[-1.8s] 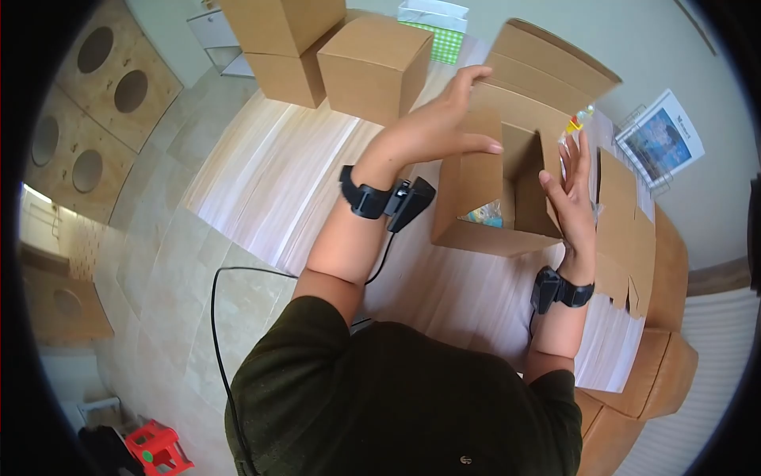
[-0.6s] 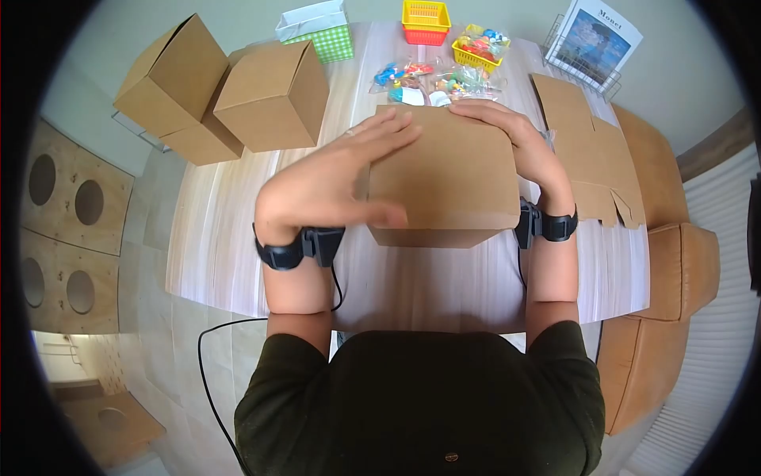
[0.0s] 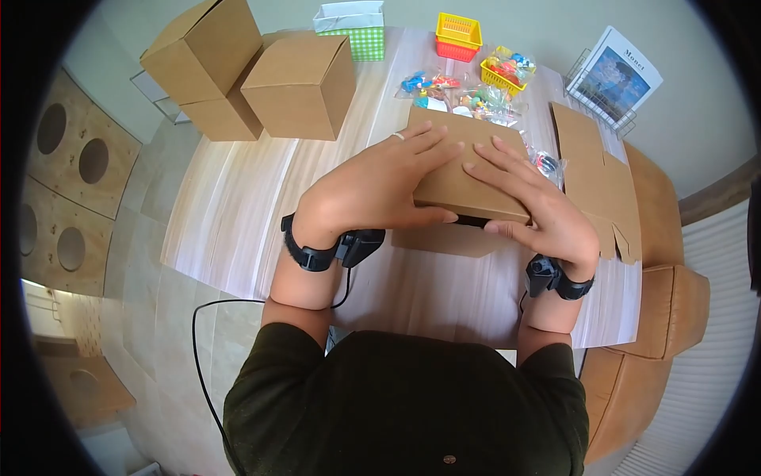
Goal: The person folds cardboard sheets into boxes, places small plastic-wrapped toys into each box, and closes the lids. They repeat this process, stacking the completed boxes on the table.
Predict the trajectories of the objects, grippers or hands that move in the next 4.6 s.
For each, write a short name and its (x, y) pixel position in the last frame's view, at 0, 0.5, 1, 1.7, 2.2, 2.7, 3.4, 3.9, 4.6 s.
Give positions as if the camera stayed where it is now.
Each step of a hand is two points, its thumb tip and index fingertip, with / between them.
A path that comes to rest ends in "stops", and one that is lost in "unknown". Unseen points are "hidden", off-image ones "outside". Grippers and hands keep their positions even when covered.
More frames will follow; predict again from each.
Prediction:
brown cardboard box: (461, 178) (451, 181) (456, 118) (280, 35) (268, 34) (275, 24) stops
brown cardboard box: (597, 184) (597, 184) (597, 184) (597, 184) (597, 184) (597, 184) (594, 188) (599, 185) (572, 126)
left hand: (438, 217)/(459, 142) (430, 231)/(456, 157) (393, 192)/(405, 94) (249, 66)/(206, 29) (287, 72)/(233, 43) (332, 46)/(260, 22) (421, 88)/(412, 39) (432, 117)/(436, 67) (473, 141)/(471, 50)
right hand: (490, 233)/(471, 166) (476, 255)/(462, 172) (468, 197)/(488, 160) (313, 93)/(331, 28) (355, 125)/(343, 81) (564, 180)/(583, 164) (579, 237)/(611, 224) (613, 225)/(635, 222) (613, 220)/(604, 186)

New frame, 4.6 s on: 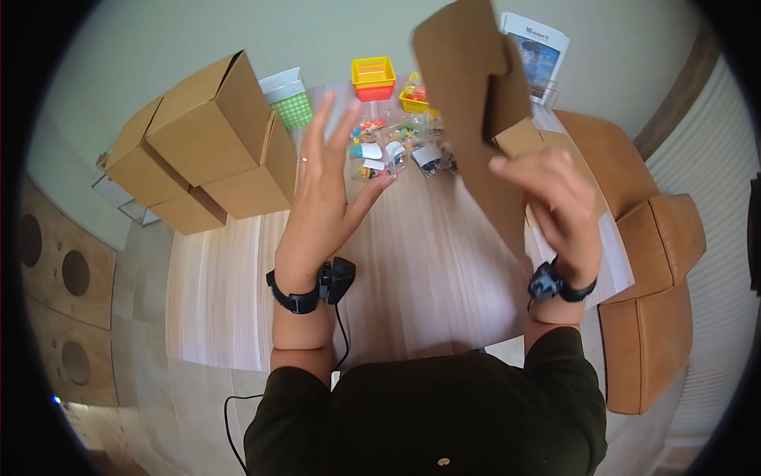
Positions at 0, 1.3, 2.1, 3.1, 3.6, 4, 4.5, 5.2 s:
brown cardboard box: (478, 125) (453, 150) (398, 179) (413, 185) (419, 187) (425, 186) stops
left hand: (387, 174)/(358, 105) (420, 300)/(417, 211) (294, 127)/(327, 137) (349, 132)/(353, 156) (351, 144)/(359, 172) (418, 183)/(404, 158) (420, 191)/(419, 181) (391, 227)/(370, 182)
right hand: (528, 188)/(500, 166) (497, 169)/(511, 182) (484, 173)/(473, 151) (446, 224)/(444, 205) (449, 199)/(450, 175) (455, 178)/(448, 147) (455, 168)/(459, 140) (465, 164)/(473, 152)

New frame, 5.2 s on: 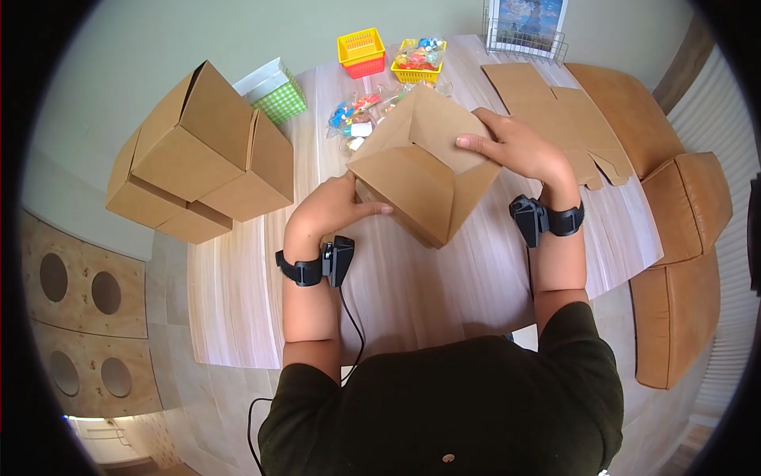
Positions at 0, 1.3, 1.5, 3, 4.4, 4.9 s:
brown cardboard box: (426, 163) (417, 148) (420, 159) (353, 156) (364, 171) (383, 176)
bagged blue Captain America toy: hidden hidden hidden (463, 130) (400, 209) (412, 208)
left hand: (385, 218)/(361, 169) (395, 224)/(403, 190) (378, 168)/(373, 125) (289, 186)/(290, 141) (281, 136)/(284, 137) (351, 167)/(308, 120)
right hand: (458, 140)/(470, 122) (462, 140)/(461, 78) (461, 145)/(458, 88) (474, 148)/(477, 131) (412, 178)/(395, 164) (427, 114)/(440, 74)

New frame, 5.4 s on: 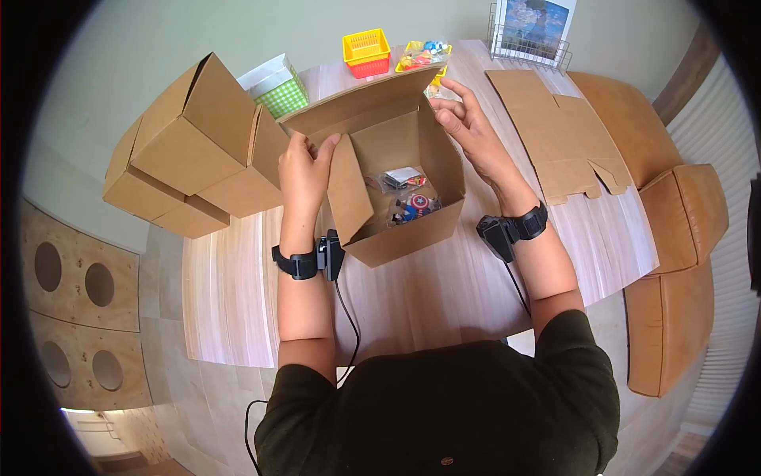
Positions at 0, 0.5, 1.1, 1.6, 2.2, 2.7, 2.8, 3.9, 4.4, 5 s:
brown cardboard box: (390, 176) (392, 176) (408, 194) (411, 196) (410, 185) (411, 185) (412, 185) (209, 264) (180, 266) (188, 265)
left hand: (334, 137)/(310, 130) (302, 160)/(310, 151) (338, 184)/(353, 151) (368, 245)/(365, 168) (378, 249)/(384, 160) (365, 229)/(339, 155) (363, 232)/(341, 157) (353, 343)/(342, 285) (311, 348)/(286, 284) (348, 311)/(344, 236)
right hand: (438, 112)/(441, 83) (437, 129)/(442, 105) (453, 152)/(441, 146) (466, 226)/(425, 161) (459, 225)/(415, 175) (481, 203)/(442, 118) (481, 204)/(443, 126) (240, 291)/(203, 260) (203, 301)/(169, 271) (407, 156)/(408, 131)

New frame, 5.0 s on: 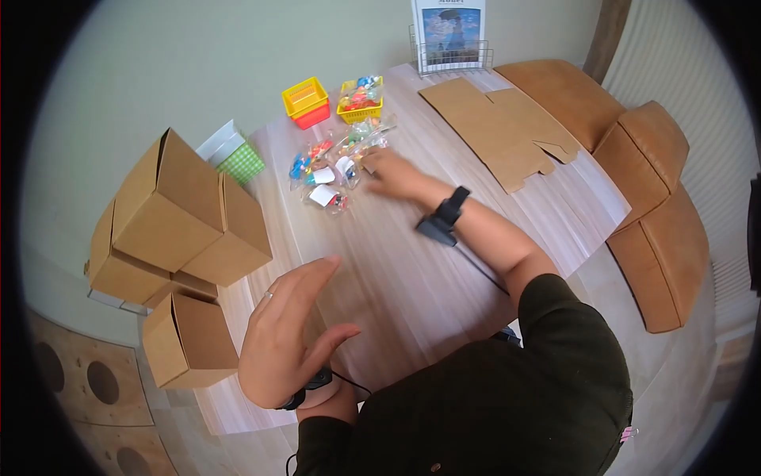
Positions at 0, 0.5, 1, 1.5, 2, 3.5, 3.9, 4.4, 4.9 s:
brown cardboard box: (499, 131) (501, 129) (501, 130) (497, 101) (350, 165) (390, 213) (374, 212) (394, 209) (405, 202)
left hand: (355, 332)/(334, 261) (370, 287)/(352, 224) (373, 290)/(357, 225) (371, 290)/(353, 224) (368, 220)/(253, 168) (304, 200)/(279, 167) (302, 198)/(283, 162) (328, 185)/(316, 163) (369, 218)/(354, 163)
right hand: (368, 189)/(362, 165) (509, 164)/(530, 144) (508, 165)/(530, 139) (516, 113)/(520, 81) (432, 211)/(410, 198) (439, 103)/(431, 104) (415, 281)/(381, 241) (415, 227)/(402, 160) (416, 222)/(397, 155)

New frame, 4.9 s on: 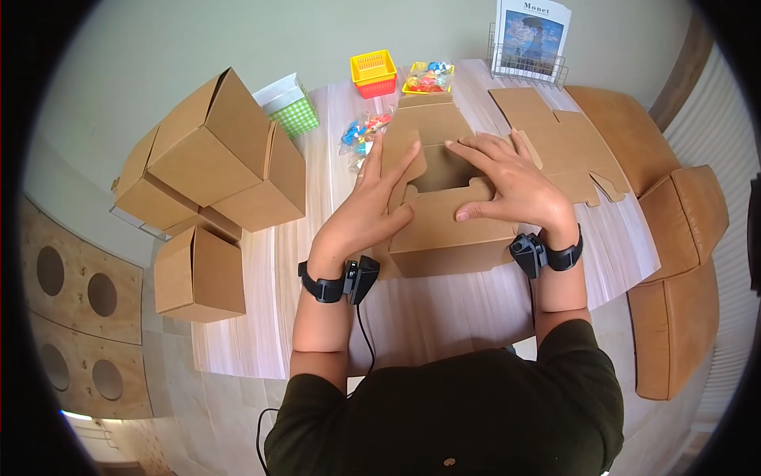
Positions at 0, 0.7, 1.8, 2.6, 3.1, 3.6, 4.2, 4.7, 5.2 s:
brown cardboard box: (452, 196) (443, 196) (450, 209) (451, 204) (459, 140) (403, 113) (387, 158) (355, 151) (254, 87)
left hand: (414, 203)/(412, 146) (410, 196)/(416, 159) (416, 210)/(424, 199) (402, 193)/(389, 185) (397, 204)/(362, 134) (294, 141)/(318, 133) (336, 141)/(324, 142) (280, 159)/(252, 126) (221, 179)/(169, 173)
right hand: (459, 219)/(457, 149) (484, 192)/(482, 108) (468, 201)/(457, 187) (483, 192)/(506, 177) (532, 180)/(554, 121) (488, 140)/(471, 120) (456, 196)/(436, 136) (449, 187)/(432, 150) (349, 164)/(344, 135)

